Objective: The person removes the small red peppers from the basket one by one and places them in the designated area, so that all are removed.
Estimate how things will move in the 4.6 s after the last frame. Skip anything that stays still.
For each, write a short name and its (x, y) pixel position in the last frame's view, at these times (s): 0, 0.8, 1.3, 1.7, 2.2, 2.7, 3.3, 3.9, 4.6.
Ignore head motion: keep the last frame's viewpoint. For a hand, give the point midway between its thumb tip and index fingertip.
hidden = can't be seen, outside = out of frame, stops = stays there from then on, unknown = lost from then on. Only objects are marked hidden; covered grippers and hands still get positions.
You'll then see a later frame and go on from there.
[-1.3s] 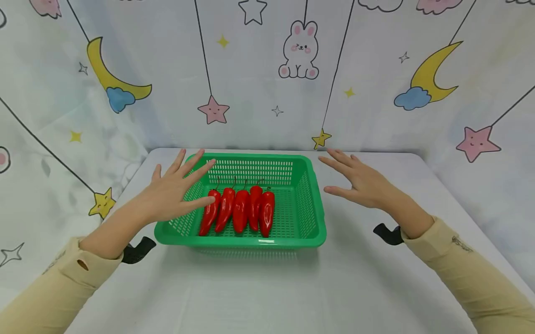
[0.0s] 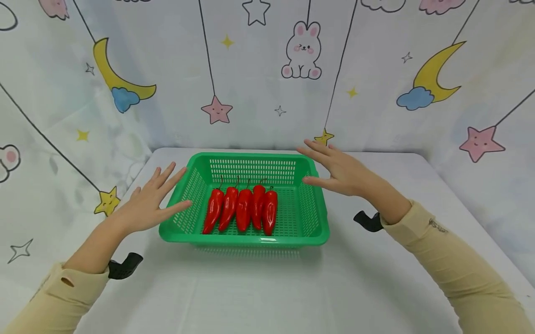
right hand: (302, 164) (277, 160) (259, 160) (247, 166) (237, 171) (230, 173) (222, 181) (214, 193) (211, 203)

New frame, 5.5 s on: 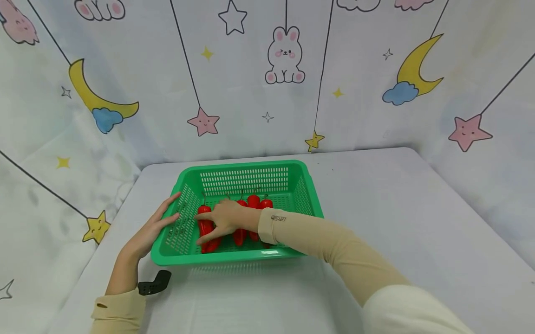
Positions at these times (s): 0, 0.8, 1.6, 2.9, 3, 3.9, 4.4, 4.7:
small red pepper: (206, 226) (208, 224) (209, 222) (225, 193) (229, 191) (262, 180) (277, 181) (284, 180)
right hand: (196, 231) (201, 232) (203, 230) (216, 199) (221, 196) (254, 184) (268, 183) (276, 182)

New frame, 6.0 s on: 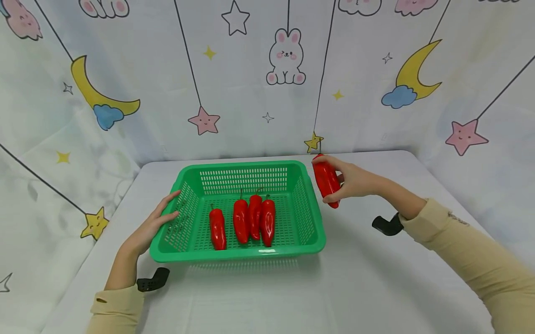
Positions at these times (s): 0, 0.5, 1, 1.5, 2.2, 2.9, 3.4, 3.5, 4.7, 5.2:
small red pepper: (327, 181) (335, 185) (337, 186) (340, 192) (340, 200) (338, 206) (336, 206) (335, 206) (335, 204) (335, 201)
right hand: (321, 182) (328, 184) (331, 187) (334, 194) (334, 202) (331, 207) (330, 207) (330, 207) (334, 202) (339, 193)

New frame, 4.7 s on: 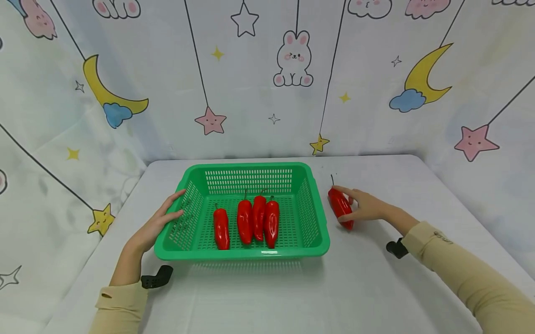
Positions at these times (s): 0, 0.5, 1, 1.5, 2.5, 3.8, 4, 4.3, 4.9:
right hand: (339, 205) (344, 196) (340, 189) (328, 182) (299, 170) (249, 171) (243, 171) (235, 174) (222, 184)

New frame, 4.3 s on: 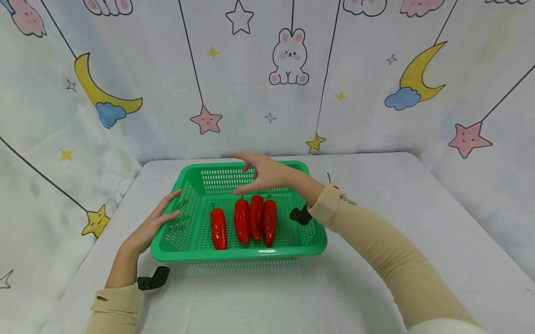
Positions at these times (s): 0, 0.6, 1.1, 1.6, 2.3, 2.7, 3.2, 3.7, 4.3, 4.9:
right hand: (232, 173) (218, 184) (207, 198) (205, 215) (204, 227) (206, 234) (206, 238) (207, 236) (206, 229) (204, 222)

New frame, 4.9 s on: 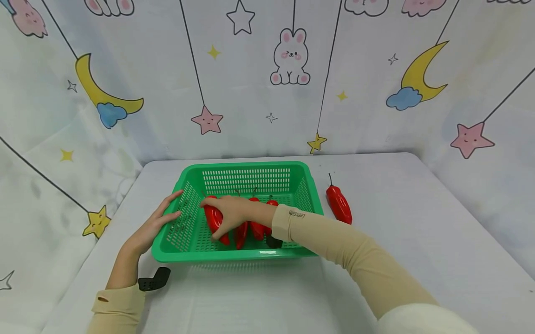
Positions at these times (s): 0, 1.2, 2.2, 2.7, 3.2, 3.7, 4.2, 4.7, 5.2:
small red pepper: (215, 220) (227, 206) (266, 192) (292, 187) (318, 182) (331, 180) (342, 180) (349, 179) (352, 180)
right hand: (206, 223) (216, 211) (256, 193) (282, 188) (308, 182) (322, 178) (334, 178) (341, 178) (346, 180)

